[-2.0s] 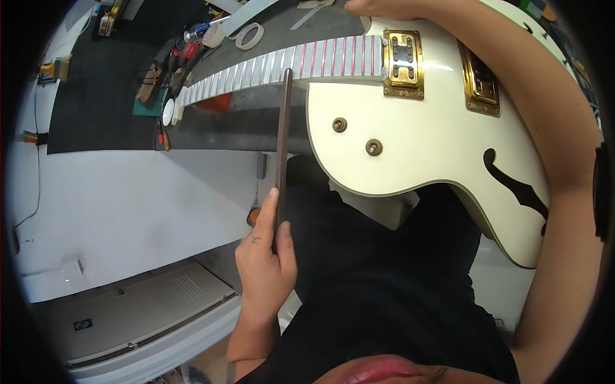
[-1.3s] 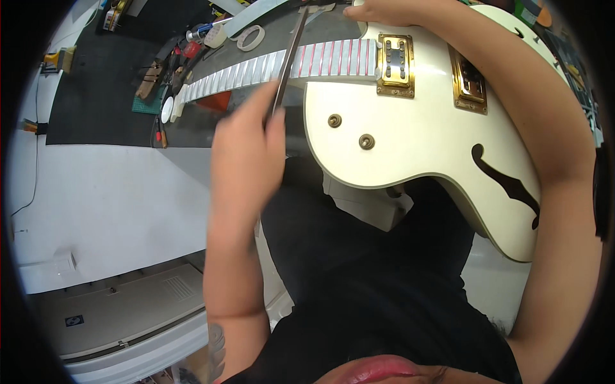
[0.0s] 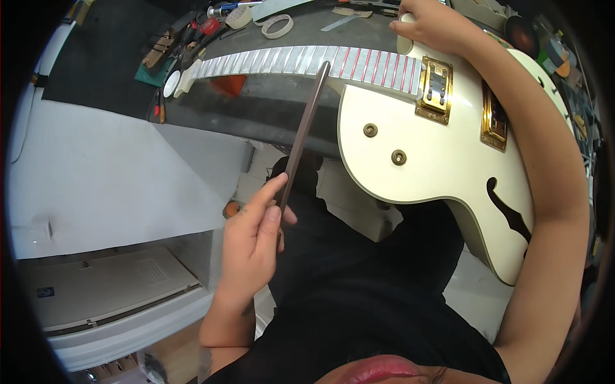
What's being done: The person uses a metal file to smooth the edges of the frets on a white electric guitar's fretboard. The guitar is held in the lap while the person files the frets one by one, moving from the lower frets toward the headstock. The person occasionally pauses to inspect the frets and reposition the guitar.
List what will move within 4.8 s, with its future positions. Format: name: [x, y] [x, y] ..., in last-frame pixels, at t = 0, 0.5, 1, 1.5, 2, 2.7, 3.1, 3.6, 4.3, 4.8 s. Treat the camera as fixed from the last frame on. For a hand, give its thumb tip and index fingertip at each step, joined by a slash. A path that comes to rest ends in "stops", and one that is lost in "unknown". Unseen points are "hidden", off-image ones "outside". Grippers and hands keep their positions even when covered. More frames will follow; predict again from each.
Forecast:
long metal file: [304, 134] [329, 63] [334, 56] [333, 52] [334, 49] [311, 131] [325, 80] [328, 57] [311, 130] [317, 121]
white electric guitar: [434, 132] [440, 129] [445, 133] [447, 134] [448, 136] [450, 140] [450, 136] [444, 132] [442, 139] [447, 139]
left hand: [280, 209]/[280, 174] [308, 118]/[315, 88] [317, 109]/[319, 83] [312, 106]/[317, 81] [315, 95]/[318, 69] [286, 197]/[293, 156] [304, 130]/[309, 100] [309, 107]/[313, 77] [290, 201]/[294, 161] [296, 186]/[300, 144]

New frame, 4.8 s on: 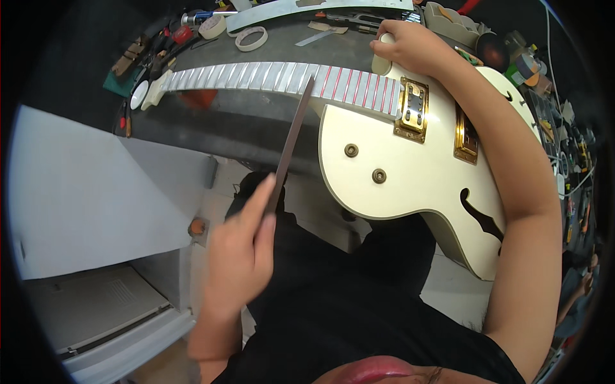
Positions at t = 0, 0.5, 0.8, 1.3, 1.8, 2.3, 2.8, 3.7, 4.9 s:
long metal file: [291, 142] [300, 113] [303, 80] [269, 175] [310, 62] [306, 65] [305, 67] [284, 159] [302, 95]
white electric guitar: [413, 151] [413, 150] [408, 146] [415, 149] [413, 142] [407, 143] [407, 145] [408, 148] [400, 145]
left hand: [272, 208]/[275, 166] [275, 190]/[278, 149] [286, 138]/[288, 105] [255, 254]/[253, 216] [292, 112]/[295, 84] [288, 112]/[291, 80] [287, 118]/[291, 85] [272, 236]/[270, 191] [282, 160]/[281, 126]

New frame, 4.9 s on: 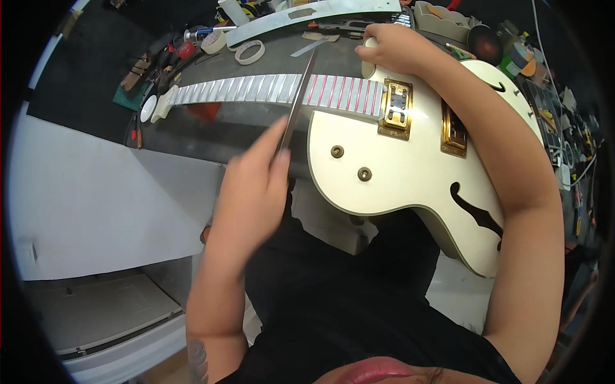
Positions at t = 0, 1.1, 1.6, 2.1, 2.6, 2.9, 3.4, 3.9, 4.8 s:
long metal file: [297, 104] [310, 70] [310, 76] [308, 81] [300, 72] [298, 126] [313, 76] [310, 73] [303, 94]
white electric guitar: [400, 147] [382, 144] [380, 143] [382, 143] [381, 143] [388, 149] [389, 143] stops
left hand: [281, 162]/[280, 132] [296, 122]/[295, 98] [292, 127]/[291, 98] [288, 140]/[291, 101] [283, 132]/[283, 99] [280, 202]/[282, 156] [290, 134]/[291, 101] [291, 124]/[290, 99] [286, 150]/[284, 114]

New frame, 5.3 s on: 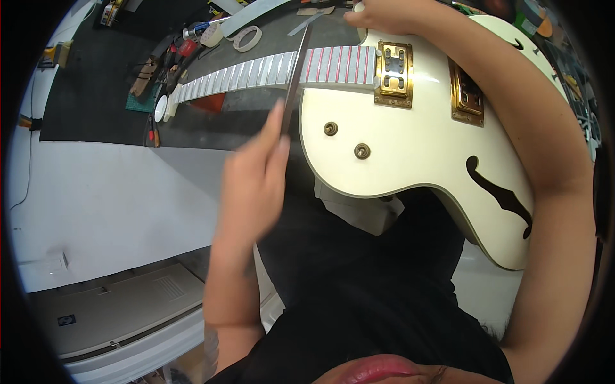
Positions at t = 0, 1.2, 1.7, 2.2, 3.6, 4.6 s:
long metal file: [293, 86] [301, 53] [300, 53] [300, 50] [292, 121] [292, 149]
left hand: [284, 149]/[280, 114] [292, 111]/[287, 84] [291, 108]/[287, 82] [290, 110]/[285, 84] [280, 189]/[275, 148] [283, 205]/[279, 166]

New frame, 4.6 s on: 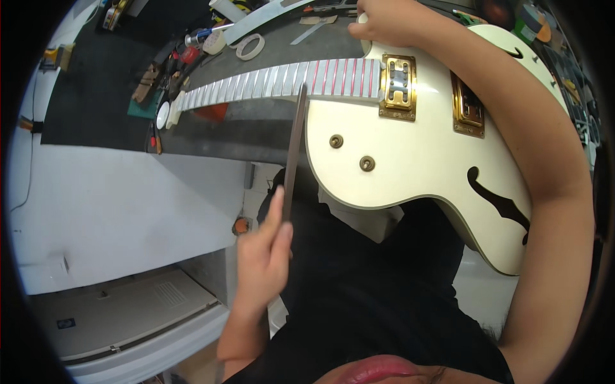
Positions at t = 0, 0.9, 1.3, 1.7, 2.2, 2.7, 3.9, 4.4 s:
long metal file: [293, 156] [286, 157] [283, 152] [298, 71] [299, 63] [297, 62] [298, 105] [297, 91]
white electric guitar: [406, 130] [411, 126] [415, 127] [418, 123] [418, 125] [419, 124] [424, 129] [424, 127]
left hand: [285, 213]/[280, 174] [268, 233]/[270, 196] [265, 220]/[267, 185] [291, 124]/[290, 100] [291, 119]/[288, 86] [291, 116]/[287, 80] [289, 174]/[282, 132] [291, 145]/[288, 107]
right hand: [359, 30]/[378, 23] [354, 25]/[368, 16] [356, 26]/[370, 17] [354, 25]/[367, 17] [351, 26]/[364, 16] [350, 26]/[364, 15] [358, 27]/[372, 18] [357, 26]/[369, 17]

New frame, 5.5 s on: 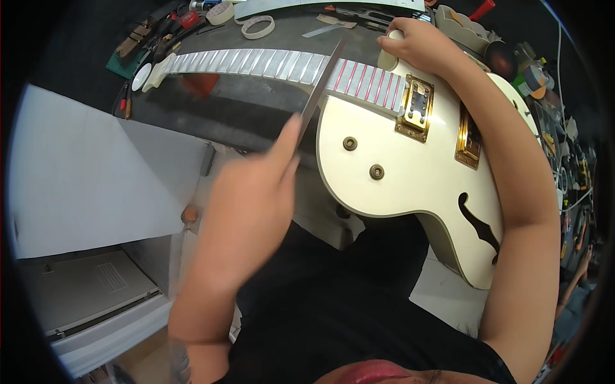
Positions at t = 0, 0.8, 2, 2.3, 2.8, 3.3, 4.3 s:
long metal file: [315, 99] [314, 95] [324, 53] [294, 146] [293, 154] [294, 148] [309, 122]
left hand: [291, 163]/[298, 117] [293, 160]/[298, 115] [306, 107]/[312, 69] [275, 213]/[279, 165] [273, 227]/[277, 177] [274, 216]/[277, 173] [283, 192]/[288, 148]

